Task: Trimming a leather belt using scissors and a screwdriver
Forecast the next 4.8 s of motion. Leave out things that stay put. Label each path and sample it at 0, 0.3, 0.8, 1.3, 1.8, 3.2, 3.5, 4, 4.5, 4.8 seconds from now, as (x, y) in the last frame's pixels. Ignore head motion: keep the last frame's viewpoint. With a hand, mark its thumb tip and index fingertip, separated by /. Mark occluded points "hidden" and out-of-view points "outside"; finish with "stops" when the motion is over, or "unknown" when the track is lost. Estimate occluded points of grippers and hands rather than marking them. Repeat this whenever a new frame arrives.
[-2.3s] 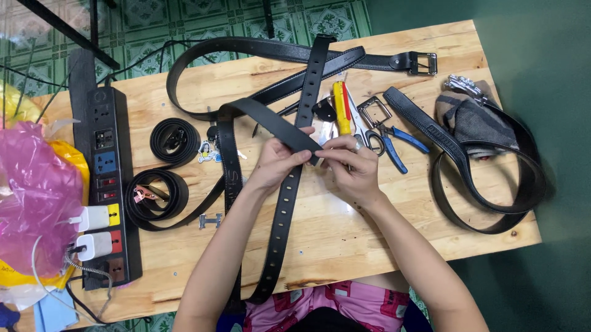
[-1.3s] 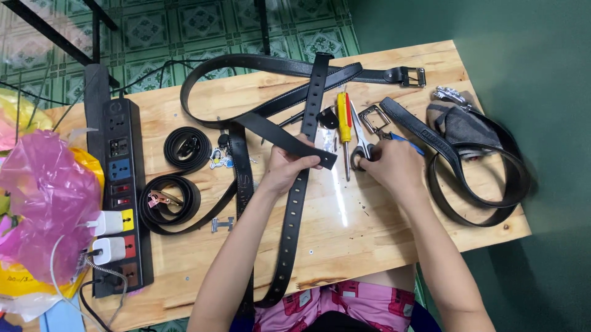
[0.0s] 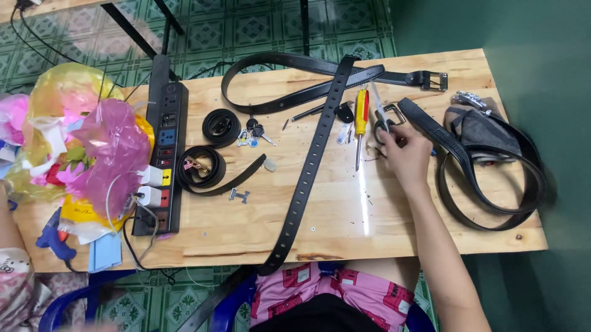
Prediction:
black leather belt strap without buckle: hidden (211, 207) (239, 172) (249, 149) (257, 137) (265, 135) stops
black-handled scissors: (383, 122) (396, 131) (334, 140) (347, 127) (352, 126) stops
right hand: (379, 135)/(389, 127) (369, 139)/(379, 130) (326, 153)/(334, 152) (333, 153)/(337, 152) (337, 150)/(342, 151) (342, 149)/(346, 148) (342, 149)/(345, 149) (343, 150)/(348, 153) stops

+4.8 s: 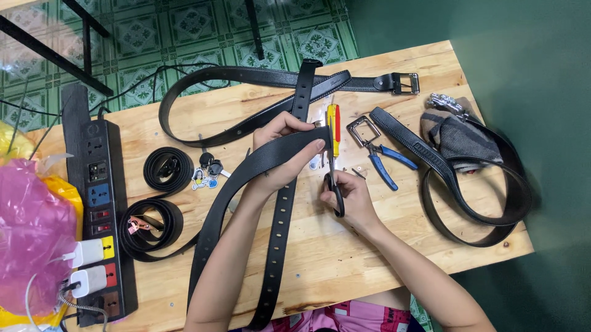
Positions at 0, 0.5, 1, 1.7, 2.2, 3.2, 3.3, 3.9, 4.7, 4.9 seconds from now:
black leather belt strap without buckle: (220, 204) (221, 206) (222, 206) (228, 207) (232, 209) (228, 203) (227, 204) (231, 206) (235, 206) (237, 206)
black-handled scissors: (332, 171) (334, 170) (335, 170) (338, 168) (341, 168) (342, 171) (341, 171) (339, 171) (349, 153) (350, 153)
left hand: (320, 140)/(314, 127) (322, 143)/(317, 130) (323, 144)/(318, 131) (329, 149)/(324, 136) (332, 152)/(328, 138) (327, 142)/(317, 126) (329, 142)/(319, 127) (329, 144)/(321, 130) (330, 139)/(319, 123) (330, 140)/(318, 125)
right hand: (315, 193)/(325, 193) (315, 190)/(327, 190) (315, 191)/(329, 191) (317, 187)/(329, 190) (321, 184)/(328, 190) (320, 191)/(327, 189) (319, 191)/(327, 189) (315, 190)/(329, 189) (355, 173)/(368, 169) (358, 174)/(370, 167)

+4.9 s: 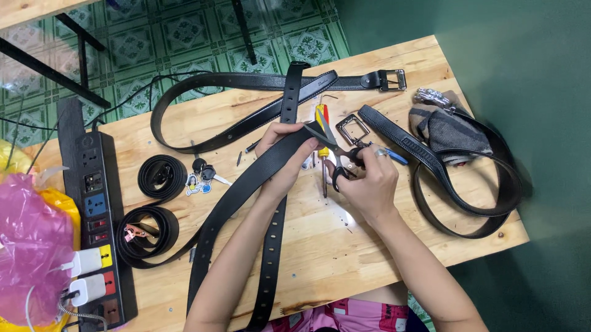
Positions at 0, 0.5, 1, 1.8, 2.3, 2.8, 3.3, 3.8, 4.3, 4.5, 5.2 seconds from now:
black leather belt strap without buckle: (224, 207) (224, 207) (221, 208) (222, 208) (219, 207) (218, 208) (201, 229) (197, 237) stops
black-handled scissors: (337, 150) (337, 149) (335, 148) (336, 150) (335, 148) (335, 149) (328, 155) (327, 158) (333, 164) (332, 164) (329, 159)
left hand: (313, 138)/(301, 124) (317, 140)/(305, 126) (314, 138)/(303, 124) (314, 141)/(304, 130) (315, 140)/(304, 125) (312, 142)/(301, 129) (306, 147)/(296, 132) (307, 154)/(295, 139) (308, 154)/(297, 137) (306, 152)/(291, 136) (303, 152)/(290, 141)
right hand: (347, 171)/(357, 163) (330, 164)/(356, 167) (324, 164)/(353, 166) (327, 162)/(354, 164) (325, 164)/(353, 165) (324, 165)/(354, 165) (315, 174)/(348, 173) (314, 177)/(346, 173) (316, 176)/(340, 177) (314, 178)/(333, 178) (330, 172)/(343, 175)

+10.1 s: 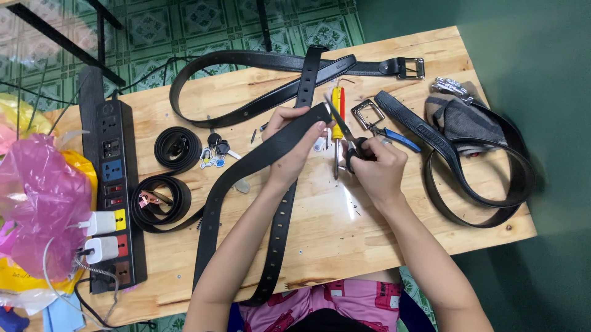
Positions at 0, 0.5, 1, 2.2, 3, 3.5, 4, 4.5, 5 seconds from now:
black-handled scissors: (350, 137) (354, 151) (346, 164) (331, 167) (323, 174) (323, 173) (337, 172) (328, 172) (324, 172)
left hand: (322, 121)/(310, 109) (292, 115)/(289, 103) (288, 111)/(301, 121) (304, 135)/(315, 135) (298, 142)/(306, 144) (296, 143)/(305, 144) (294, 139)/(303, 140) (294, 143)/(304, 143) (304, 155)/(310, 154)
right hand: (355, 153)/(362, 154) (339, 151)/(369, 149) (321, 172)/(335, 160) (317, 173)/(339, 170) (313, 186)/(329, 178) (313, 183)/(330, 179) (314, 180)/(336, 174) stops

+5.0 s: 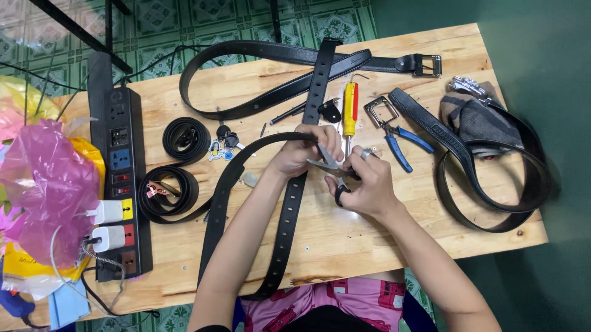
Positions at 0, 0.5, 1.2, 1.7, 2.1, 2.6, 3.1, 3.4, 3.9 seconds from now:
black leather belt strap without buckle: (222, 192) (223, 190) (223, 189) (223, 188) (222, 188) (222, 188) (219, 188) (210, 185) (207, 209)
black-handled scissors: (336, 171) (333, 176) (333, 175) (333, 175) (333, 174) (335, 172) (347, 156) (349, 147) (347, 143)
left hand: (318, 153)/(323, 152) (320, 161)/(321, 157) (327, 159)/(322, 156) (324, 156)/(322, 155) (321, 156)/(321, 153) (320, 155)/(319, 151) (319, 134)/(322, 136) (305, 113)/(319, 103) (297, 108)/(311, 102)
right hand: (327, 178)/(347, 174) (326, 183)/(346, 177) (327, 183)/(347, 178) (336, 183)/(347, 177) (339, 184)/(347, 177) (336, 181)/(349, 176) (333, 163)/(355, 161) (337, 156)/(358, 154) (344, 160)/(359, 152)

